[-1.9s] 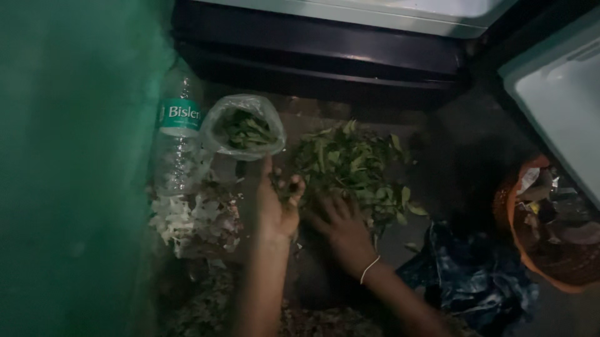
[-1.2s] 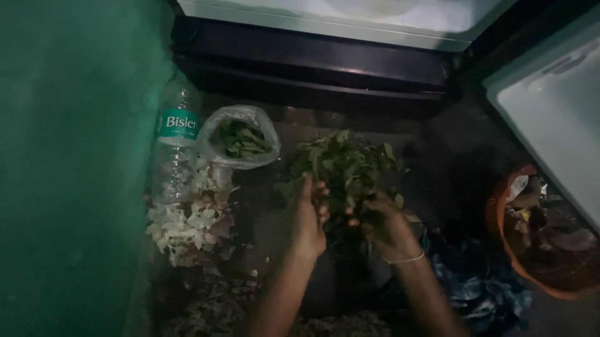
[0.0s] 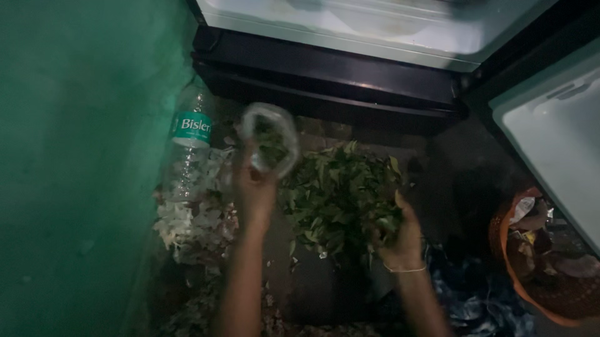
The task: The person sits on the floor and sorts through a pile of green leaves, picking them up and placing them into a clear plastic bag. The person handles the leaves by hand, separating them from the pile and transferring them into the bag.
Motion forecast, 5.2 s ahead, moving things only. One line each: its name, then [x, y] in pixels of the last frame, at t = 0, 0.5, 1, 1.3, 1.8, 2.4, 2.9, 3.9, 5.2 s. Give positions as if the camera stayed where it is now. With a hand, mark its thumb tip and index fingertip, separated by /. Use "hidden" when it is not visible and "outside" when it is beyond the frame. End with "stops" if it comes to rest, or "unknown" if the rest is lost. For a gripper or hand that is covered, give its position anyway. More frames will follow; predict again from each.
clear plastic bag: [269, 141] [394, 226] [366, 205] [339, 191] [246, 144] stops
pile of green leaves: [339, 195] [339, 195] [339, 195] [339, 195] [339, 195] [339, 195] [352, 189] [356, 177] [356, 177]
handful of green leaves: hidden hidden hidden hidden hidden hidden hidden [360, 210] [370, 216]
left hand: [276, 173]/[254, 143] [373, 246]/[385, 199] [341, 221]/[342, 180] [326, 201]/[325, 165] [247, 166]/[208, 147] [307, 234]/[302, 194] [322, 223]/[325, 213] [323, 195]/[332, 196] [317, 190]/[316, 188]
right hand: [400, 196]/[382, 203] [390, 220]/[378, 210] [394, 225]/[380, 206] [396, 215]/[390, 206] [443, 204]/[441, 196] [390, 232]/[392, 205] [369, 225]/[366, 205] [372, 216]/[364, 184] [372, 206]/[362, 193]

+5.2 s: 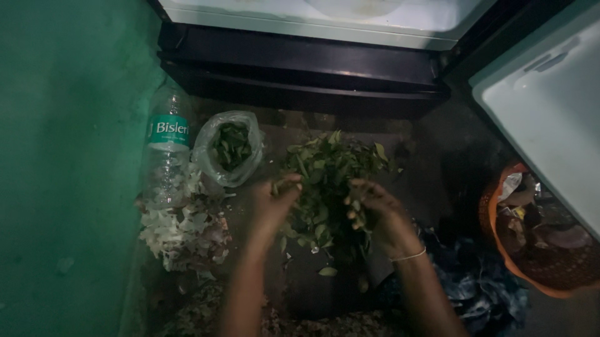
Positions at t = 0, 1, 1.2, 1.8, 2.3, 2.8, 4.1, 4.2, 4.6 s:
handful of green leaves: [360, 208] [353, 215] [358, 209] [361, 207] [367, 205] [358, 228] [232, 144] hidden hidden
left hand: [304, 186]/[303, 183] [322, 192]/[348, 184] [325, 188]/[330, 180] [349, 210]/[345, 204] [332, 192]/[332, 185] [329, 205]/[353, 200] [221, 124]/[223, 118] [245, 129]/[234, 118] [371, 323]/[390, 297]
right hand: [362, 197]/[351, 185] [370, 185]/[341, 191] [379, 187]/[349, 191] [383, 187]/[353, 185] [398, 185]/[364, 178] [397, 227]/[377, 205] [445, 179]/[435, 180] [451, 177]/[445, 176] [507, 177]/[510, 167]

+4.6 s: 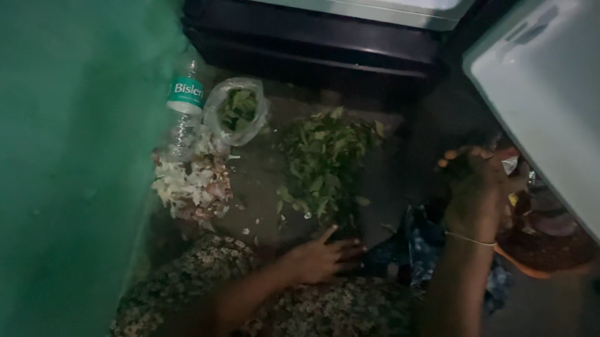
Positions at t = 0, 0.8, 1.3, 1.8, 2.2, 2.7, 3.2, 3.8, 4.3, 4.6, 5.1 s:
pile of green leaves: [325, 159] [325, 159] [335, 150] [320, 145] [310, 138] [294, 125] stops
left hand: [343, 284]/[363, 263] [397, 238]/[408, 215] [310, 172]/[311, 152] [287, 146]/[287, 140] [280, 142]/[283, 139] [296, 148]/[301, 147] [311, 165]/[330, 171] [322, 166]/[325, 167] [318, 162]/[323, 162] [312, 156]/[316, 157] [310, 162]/[326, 162]
right hand: [473, 151]/[478, 143] [496, 152]/[490, 150] [408, 152]/[401, 153] [320, 191]/[319, 167] [323, 201]/[309, 181] [347, 175]/[346, 164] [337, 176]/[333, 160] [335, 178]/[333, 157] [335, 165]/[333, 160] [334, 175]/[333, 165] [362, 152]/[337, 156]

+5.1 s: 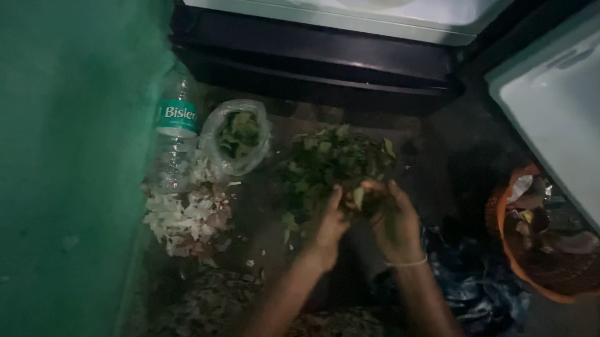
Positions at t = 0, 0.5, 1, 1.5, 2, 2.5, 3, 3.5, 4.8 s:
handful of green leaves: [367, 199] [354, 204] [350, 201] [351, 200] hidden hidden hidden hidden hidden
left hand: [336, 190]/[350, 187] [326, 190]/[352, 186] [321, 185]/[351, 178] [321, 185]/[353, 179] [180, 150]/[213, 126] [280, 154]/[284, 137] [306, 236]/[307, 229] [331, 189]/[325, 187] [280, 159]/[289, 173]
right hand: [393, 179]/[365, 183] [414, 202]/[373, 180] [377, 197]/[377, 187] [379, 198]/[378, 190] [332, 239]/[323, 223] [345, 240]/[347, 239] [355, 227]/[357, 226] [390, 201]/[392, 200] [337, 213]/[335, 189]

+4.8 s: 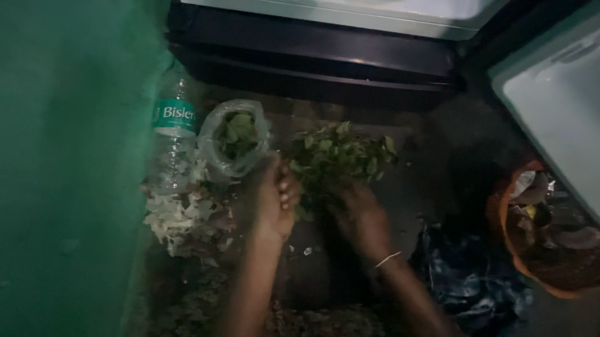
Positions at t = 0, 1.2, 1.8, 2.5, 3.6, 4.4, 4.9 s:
handful of green leaves: [285, 190] [250, 179] [257, 184] [290, 189] [355, 217] [240, 151] hidden
left hand: [277, 158]/[286, 173] [230, 155]/[245, 163] [239, 159]/[254, 167] [276, 164]/[288, 172] [327, 195]/[347, 194] [225, 139]/[228, 130] [231, 143]/[236, 113]
right hand: [337, 211]/[333, 187] [291, 201]/[289, 172] [384, 213]/[385, 199] [362, 214]/[358, 199] [412, 207]/[365, 198] [427, 180]/[398, 184] [336, 223]/[333, 214]

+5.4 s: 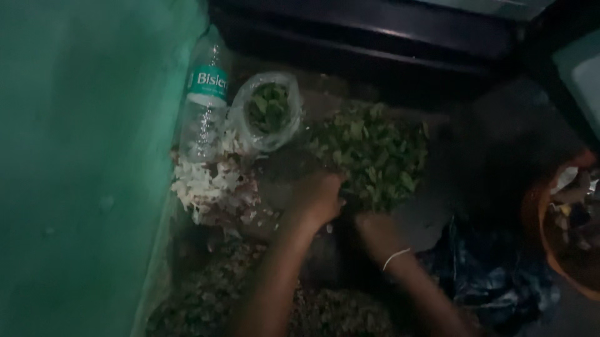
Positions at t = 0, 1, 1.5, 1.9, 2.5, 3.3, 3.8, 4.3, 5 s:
left hand: [343, 202]/[341, 182] [301, 201]/[300, 200] [303, 207]/[299, 203] [311, 208]/[303, 200] [320, 165]/[329, 163] [353, 165]/[370, 165] [264, 103]/[257, 84] [349, 138]/[347, 120] [363, 152]/[368, 147]
right hand: [365, 229]/[366, 229] [342, 237]/[341, 235] [364, 206]/[364, 205] [336, 206]/[341, 217] [318, 237]/[312, 230] [459, 174]/[419, 170] [447, 162]/[431, 163] [377, 206]/[382, 169] [378, 188]/[380, 176]

